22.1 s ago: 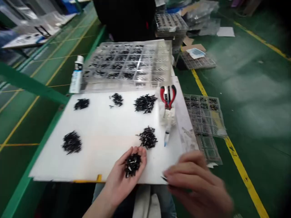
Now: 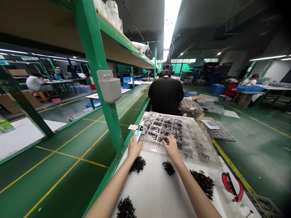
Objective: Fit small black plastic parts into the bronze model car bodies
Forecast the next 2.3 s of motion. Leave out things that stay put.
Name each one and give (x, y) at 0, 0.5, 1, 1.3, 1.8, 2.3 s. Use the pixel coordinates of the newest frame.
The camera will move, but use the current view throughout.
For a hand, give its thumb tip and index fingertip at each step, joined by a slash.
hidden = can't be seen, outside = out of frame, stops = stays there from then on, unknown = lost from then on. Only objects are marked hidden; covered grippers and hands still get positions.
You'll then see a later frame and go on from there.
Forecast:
white and blue glue tube: (137, 134) (132, 130) (136, 129) (137, 134) stops
left hand: (142, 139)/(138, 135) (135, 138)/(130, 133) (137, 138)/(132, 132) (139, 141)/(134, 134) stops
right hand: (162, 137)/(163, 138) (160, 144)/(162, 144) (186, 131)/(188, 131) (173, 143)/(174, 142) (175, 145)/(176, 144) (175, 146)/(177, 144)

